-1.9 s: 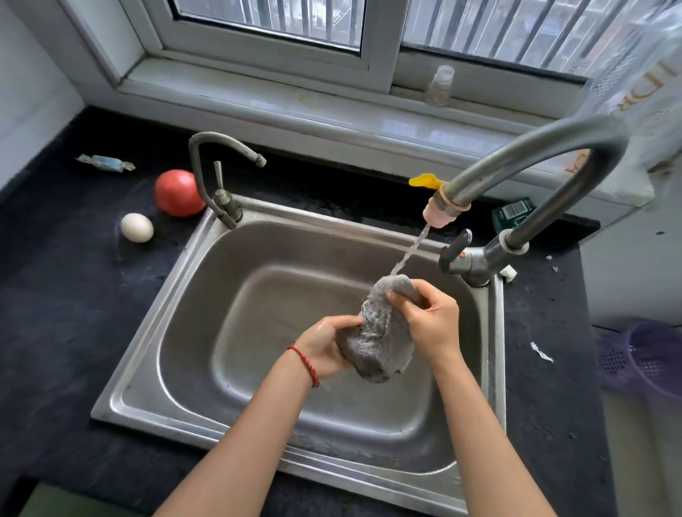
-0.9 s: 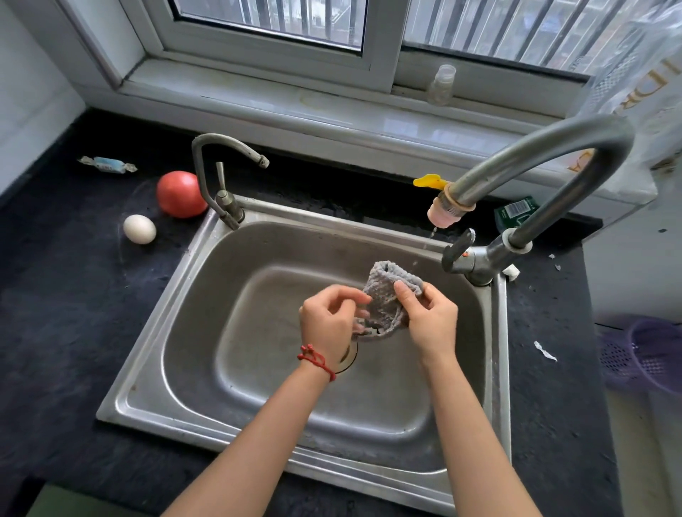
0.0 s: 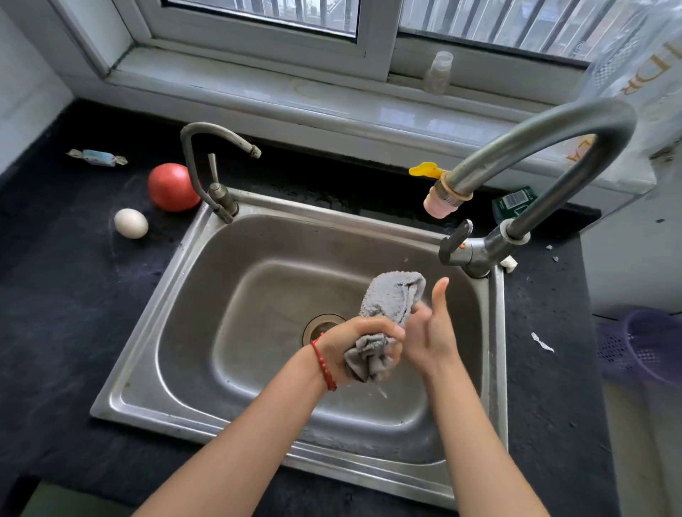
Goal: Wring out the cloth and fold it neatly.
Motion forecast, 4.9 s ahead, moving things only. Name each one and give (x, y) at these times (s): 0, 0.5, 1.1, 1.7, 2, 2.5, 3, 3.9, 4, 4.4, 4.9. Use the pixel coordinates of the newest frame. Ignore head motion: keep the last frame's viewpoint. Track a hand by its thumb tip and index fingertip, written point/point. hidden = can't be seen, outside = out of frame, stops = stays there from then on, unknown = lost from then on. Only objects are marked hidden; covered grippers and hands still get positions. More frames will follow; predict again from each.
gray textured cloth: (384, 320) (386, 318) (371, 320) (382, 333) (377, 344) (365, 338) (356, 359) (364, 372) (361, 367) (363, 365) (350, 345)
left hand: (407, 336)/(398, 340) (385, 344)/(388, 350) (379, 309)/(390, 324) (387, 361)/(378, 370) (376, 351)/(362, 335) (374, 330)/(390, 354) (358, 386)/(339, 378) (347, 357)/(348, 346) (340, 340)/(335, 345) (349, 320)/(353, 325) (347, 346)/(337, 330)
right hand: (432, 274)/(375, 282) (371, 289)/(390, 282) (410, 290)/(386, 297) (374, 298)/(387, 289) (384, 308)/(391, 306) (378, 332)/(376, 294) (385, 330)/(386, 343) (372, 399)/(371, 395) (357, 397)/(360, 391) (331, 399)/(346, 387) (345, 374)/(349, 351)

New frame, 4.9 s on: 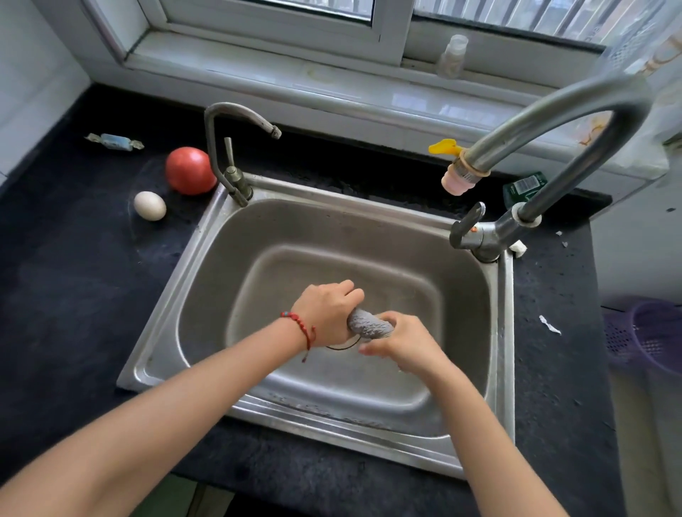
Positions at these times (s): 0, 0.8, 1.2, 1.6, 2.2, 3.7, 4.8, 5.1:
gray textured cloth: (363, 324) (365, 341) (355, 347) (352, 351) (383, 353) (413, 348) (403, 336) (411, 348)
left hand: (360, 325)/(350, 310) (374, 356)/(378, 338) (375, 342)/(365, 335) (356, 322)/(383, 344) (356, 329)/(343, 335) (394, 328)/(381, 331) (353, 346)/(351, 303) (369, 356)/(357, 345)
right hand: (358, 351)/(362, 330) (376, 307)/(382, 301) (361, 307)/(380, 321) (380, 303)/(373, 309) (358, 298)/(375, 302) (473, 269)/(466, 286) (430, 351)/(423, 303) (436, 341)/(463, 331)

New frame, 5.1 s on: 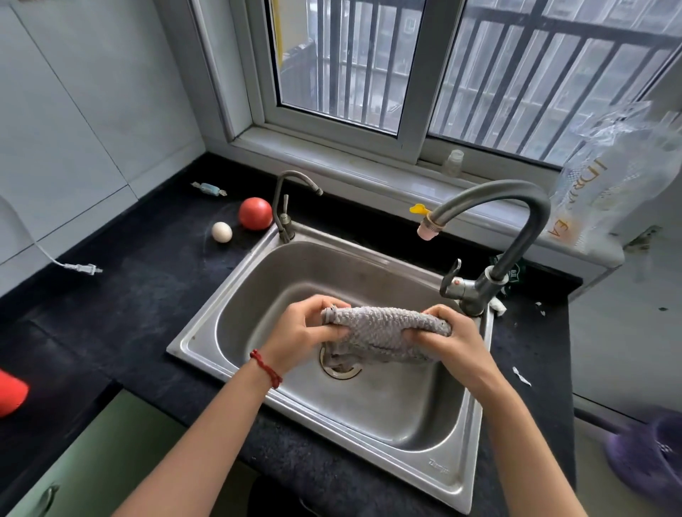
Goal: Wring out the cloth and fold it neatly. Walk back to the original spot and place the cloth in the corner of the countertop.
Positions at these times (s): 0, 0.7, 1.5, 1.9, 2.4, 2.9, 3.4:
gray textured cloth: (380, 333) (369, 341) (354, 383) (256, 412) outside outside outside
left hand: (351, 333)/(344, 322) (365, 326)/(372, 317) (334, 341)/(346, 351) (263, 416)/(243, 374) outside outside outside
right hand: (400, 334)/(419, 327) (387, 320)/(354, 334) (383, 361)/(362, 363) (255, 422)/(256, 401) outside outside outside

